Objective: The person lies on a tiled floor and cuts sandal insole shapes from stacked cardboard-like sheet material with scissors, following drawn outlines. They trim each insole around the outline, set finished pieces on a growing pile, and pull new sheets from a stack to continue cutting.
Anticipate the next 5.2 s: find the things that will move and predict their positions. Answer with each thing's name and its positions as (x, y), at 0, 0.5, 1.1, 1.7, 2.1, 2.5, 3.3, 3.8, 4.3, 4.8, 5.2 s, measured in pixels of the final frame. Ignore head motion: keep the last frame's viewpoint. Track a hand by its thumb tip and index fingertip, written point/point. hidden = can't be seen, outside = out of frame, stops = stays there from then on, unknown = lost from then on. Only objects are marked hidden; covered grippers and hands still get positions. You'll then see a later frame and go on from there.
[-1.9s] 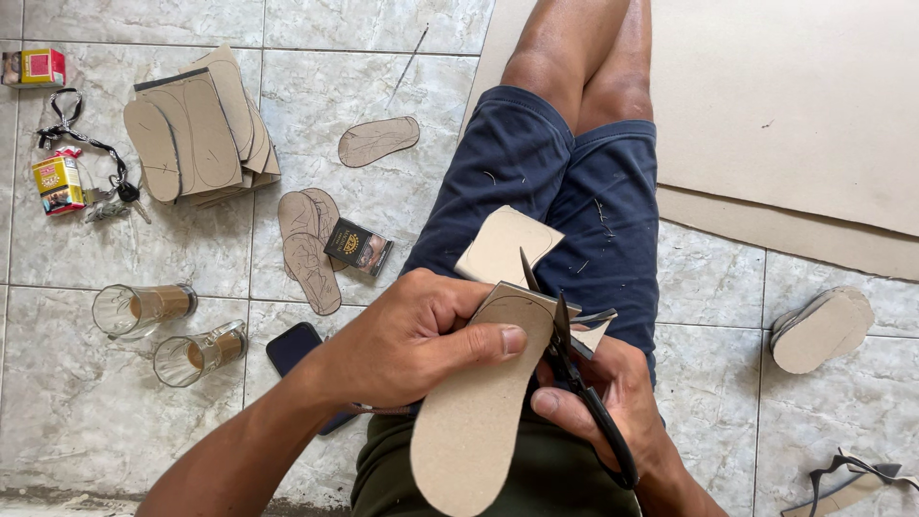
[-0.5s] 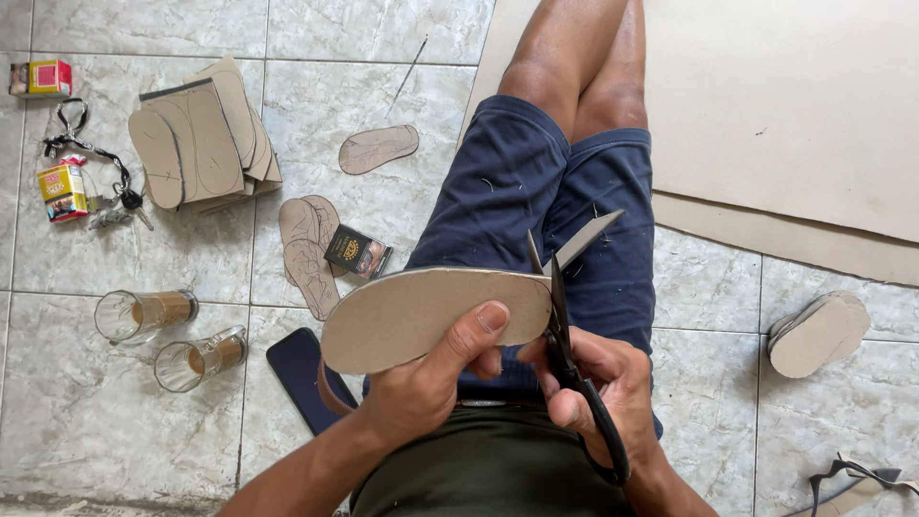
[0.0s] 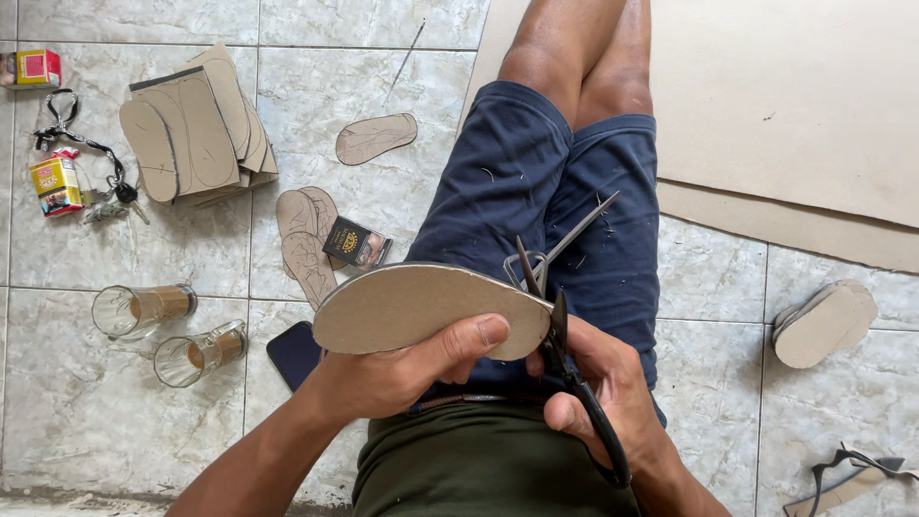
black scissors: (569, 371) (556, 364) (620, 327) (587, 364) (645, 304) (623, 303) (613, 305) (600, 307) (635, 324) (659, 316) (873, 384)
tan and grey insole: (428, 307) (423, 286) (532, 315) (534, 310) (518, 300) (529, 280) (565, 288) (567, 306) (569, 293) (618, 339) (823, 330)
left hand: (489, 324)/(497, 319) (483, 323)/(486, 321) (495, 283)/(490, 218) (513, 301)/(531, 262) (505, 299)/(520, 273) (518, 281)/(530, 257) (546, 312)/(556, 279) (554, 308)/(558, 268) (548, 322)/(562, 282) (587, 333)/(633, 311) (539, 268)/(549, 209)
right hand: (563, 414)/(528, 353) (560, 425)/(521, 356) (557, 370)/(554, 343) (544, 348)/(547, 330) (610, 313)/(594, 308) (598, 313)/(582, 318) (606, 317)/(557, 314) (602, 312)/(560, 316) (579, 334)/(586, 318) (632, 328)/(625, 330) (837, 361)/(831, 380)

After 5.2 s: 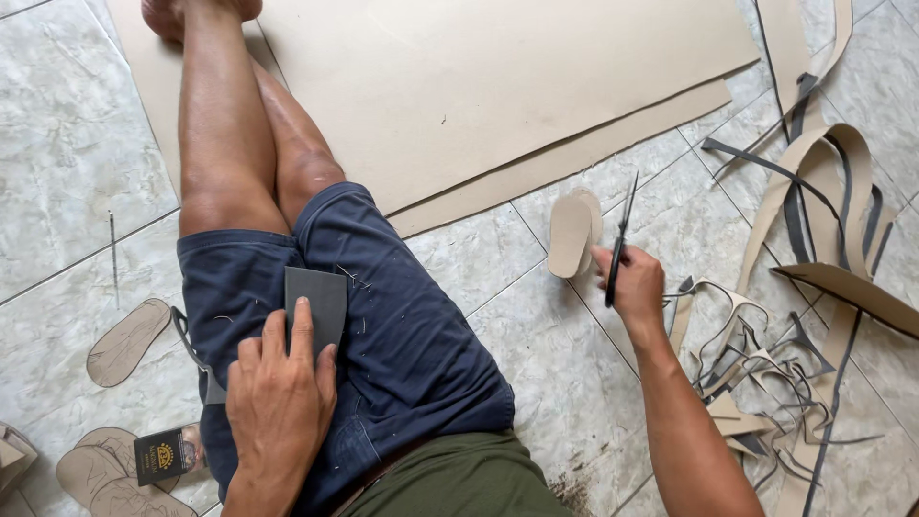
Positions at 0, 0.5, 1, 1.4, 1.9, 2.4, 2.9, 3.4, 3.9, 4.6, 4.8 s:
black scissors: (619, 251) (423, 306) (388, 366) (388, 413) (395, 416) (380, 408) (362, 414) (374, 422) (339, 415) stops
insole sheet with drawn outline: (316, 304) (349, 349) (232, 411) (248, 467) (253, 472) (255, 489) (235, 512) outside (194, 492) (159, 494) (172, 498)
left hand: (328, 352)/(296, 303) (323, 366)/(312, 347) (195, 398)/(226, 363) (225, 422)/(263, 399) (232, 425)/(271, 407) (244, 429)/(280, 408) (249, 442)/(279, 435) (199, 444)/(245, 437) (257, 424)/(279, 408) (221, 430)/(248, 413) (242, 430)/(268, 412)
right hand: (591, 252)/(601, 265) (405, 333)/(394, 337) (374, 396)/(374, 393) (329, 433)/(311, 369) (345, 438)/(334, 403) (357, 435)/(334, 407) (343, 456)/(327, 423) (364, 467)/(361, 440) (312, 469)/(314, 410) stops

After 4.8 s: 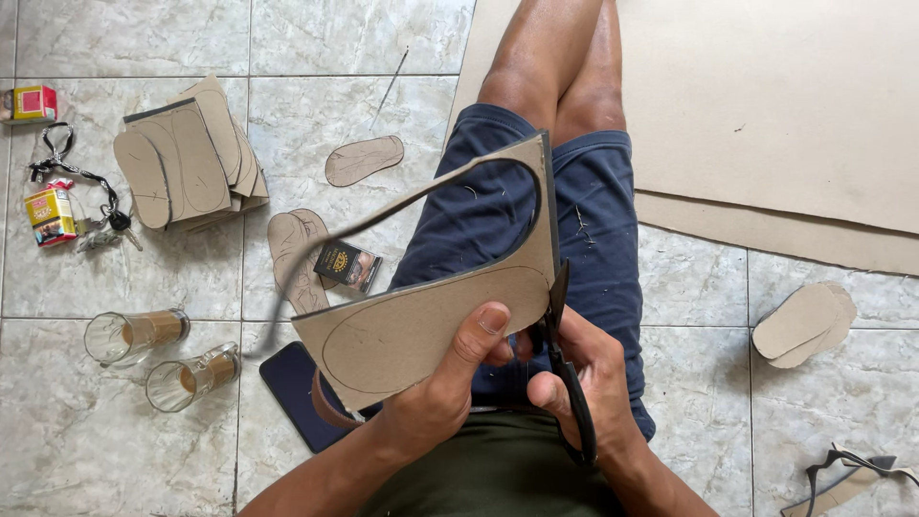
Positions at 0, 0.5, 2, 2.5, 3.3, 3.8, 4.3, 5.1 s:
black scissors: (560, 356) (559, 362) (565, 389) (561, 387) (571, 368) (566, 379) (572, 380) (556, 368)
insole sheet with drawn outline: (424, 327) (421, 322) (439, 247) (474, 287) (504, 343) (502, 357) (503, 382) (465, 387)
left hand: (495, 313)/(508, 310) (485, 315)/(493, 320) (460, 285)/(473, 293) (474, 318)/(492, 317) (494, 326)/(512, 335) (495, 330)/(510, 340) (500, 343)/(516, 358) (483, 354)/(500, 364)
right hand: (538, 393)/(515, 324) (544, 399)/(516, 345) (537, 415)/(525, 361) (513, 399)/(514, 371) (557, 386)/(533, 346) (525, 385)/(517, 362) (536, 387)/(523, 348) (532, 398)/(532, 376)

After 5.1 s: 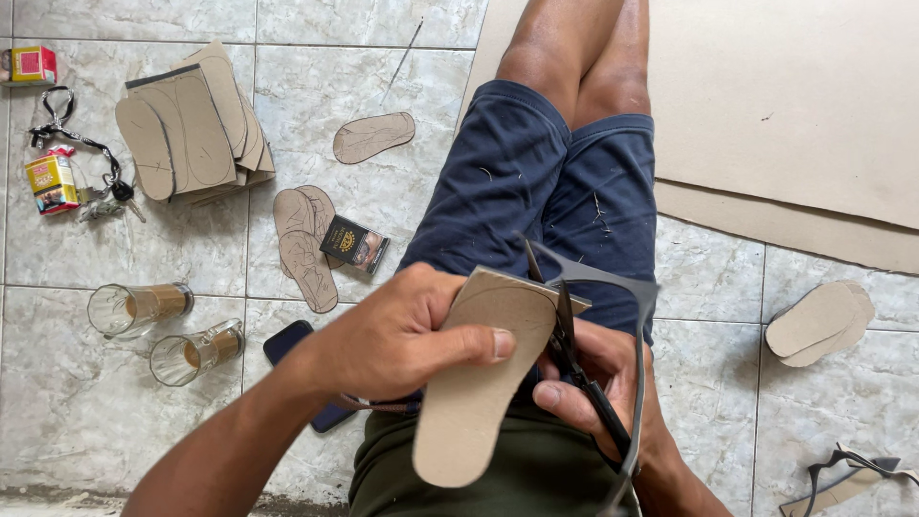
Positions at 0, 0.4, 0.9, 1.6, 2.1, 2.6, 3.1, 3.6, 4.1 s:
black scissors: (569, 359) (569, 341) (573, 350) (568, 355) (562, 364) (556, 367) (563, 373) (620, 309) (584, 352)
insole sheet with drawn outline: hidden (460, 290) (473, 298) (459, 295) hidden hidden (424, 287) (572, 312) hidden
thin offcut strip: (639, 309) (623, 291) (622, 282) (633, 276) (646, 270) (651, 273) (648, 274) (618, 213) (618, 213)
left hand: (497, 343)/(513, 353) (511, 306)/(521, 292) (489, 297)/(506, 299) (484, 302)/(494, 298) (483, 321)/(490, 321) (479, 337)/(488, 331) (467, 341)/(456, 342) (499, 277)/(504, 228) (504, 286)/(522, 259)
right hand: (543, 389)/(542, 366) (538, 377)/(531, 331) (554, 386)/(531, 342) (559, 401)/(533, 359) (550, 410)/(532, 370) (556, 422)/(541, 381) (548, 444)/(563, 403) (555, 350)/(551, 325) (534, 342)/(536, 306)

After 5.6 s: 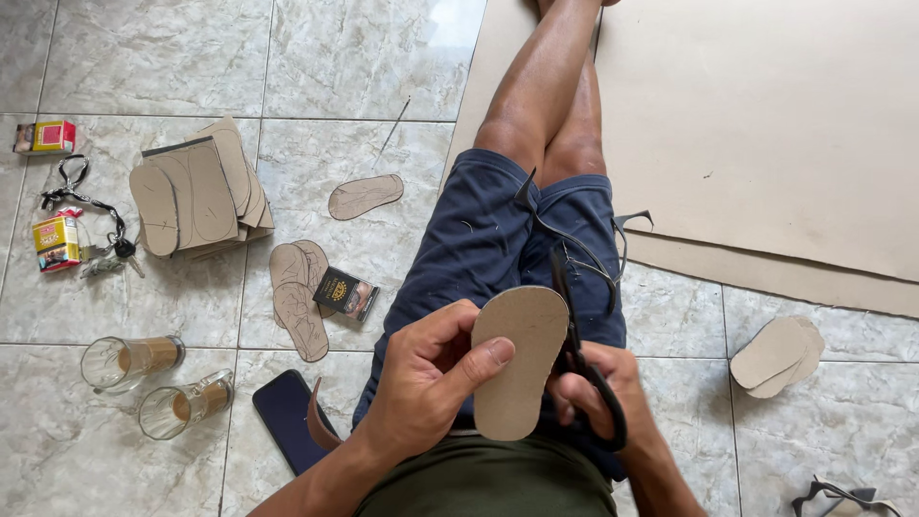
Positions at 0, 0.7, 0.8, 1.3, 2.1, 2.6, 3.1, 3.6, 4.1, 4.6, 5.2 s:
black scissors: (573, 352) (709, 370) (783, 386) (804, 435) (658, 386) (662, 379) stops
insole sheet with drawn outline: (517, 359) (769, 337) (825, 338) (892, 386) (899, 381) hidden hidden hidden hidden hidden hidden
thin offcut strip: (586, 256) (586, 256) (586, 256) (586, 256) (783, 286) hidden hidden hidden hidden hidden hidden
stack of cut insoles: (777, 358) (777, 358) (777, 358) (777, 358) (777, 358) (768, 346) (822, 359) (789, 359) (785, 357) (755, 352) (741, 347)
left hand: (502, 350)/(508, 343) (588, 376)/(598, 356) (607, 379)/(617, 346) (606, 324)/(624, 287) (750, 372)/(762, 368) (660, 430)/(676, 407) (656, 421)/(667, 402) (658, 416)/(666, 399) (657, 416)/(666, 397) (656, 415)/(666, 397) (661, 371)/(722, 337)
right hand: (565, 378)/(545, 377) (657, 371)/(646, 365) (727, 374)/(717, 368) (764, 412)/(753, 421) (674, 383)/(689, 390) (757, 344)/(785, 355) (764, 359)/(828, 366) (740, 358)/(816, 366) (734, 358)/(801, 364) (716, 366)/(781, 360) (690, 370)/(764, 340)

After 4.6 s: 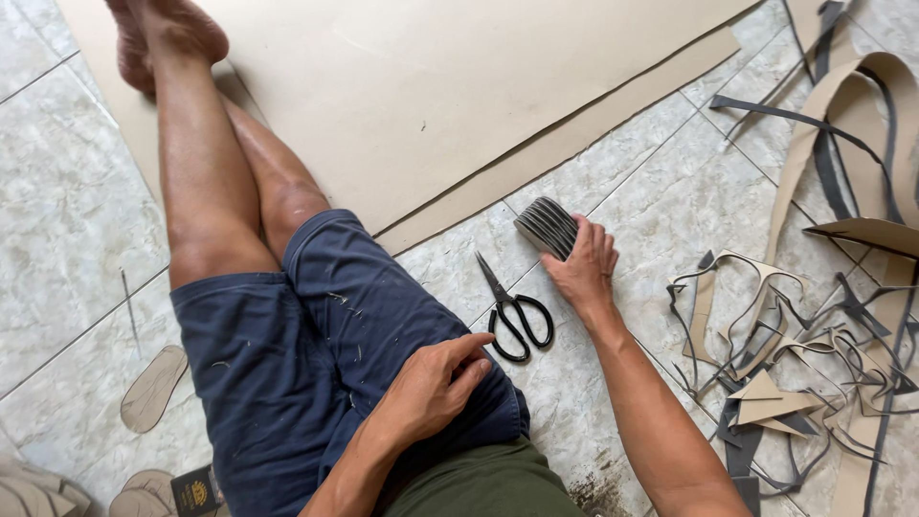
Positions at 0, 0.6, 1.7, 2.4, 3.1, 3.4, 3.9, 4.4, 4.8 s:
black scissors: (510, 306) (510, 306) (510, 306) (510, 306) (510, 306) (467, 277) (439, 291) (415, 304) (534, 259)
stack of cut insoles: (549, 230) (489, 269) (408, 306) (519, 187) (550, 209) stops
tan insole with pen marks: hidden hidden outside outside outside outside outside (303, 353) (473, 247)
left hand: (485, 366)/(489, 339) (466, 326)/(471, 271) (428, 338)/(360, 278) (356, 321)/(341, 287) outside outside outside (283, 408)/(295, 398) (332, 413)/(339, 388)
right hand: (544, 257)/(576, 216) (494, 301)/(510, 241) (426, 336)/(413, 270) (501, 207)/(531, 172) (304, 182)/(329, 147) (301, 191)/(321, 164) (316, 229)/(329, 211) (362, 385)/(362, 372) (491, 278)/(499, 279)

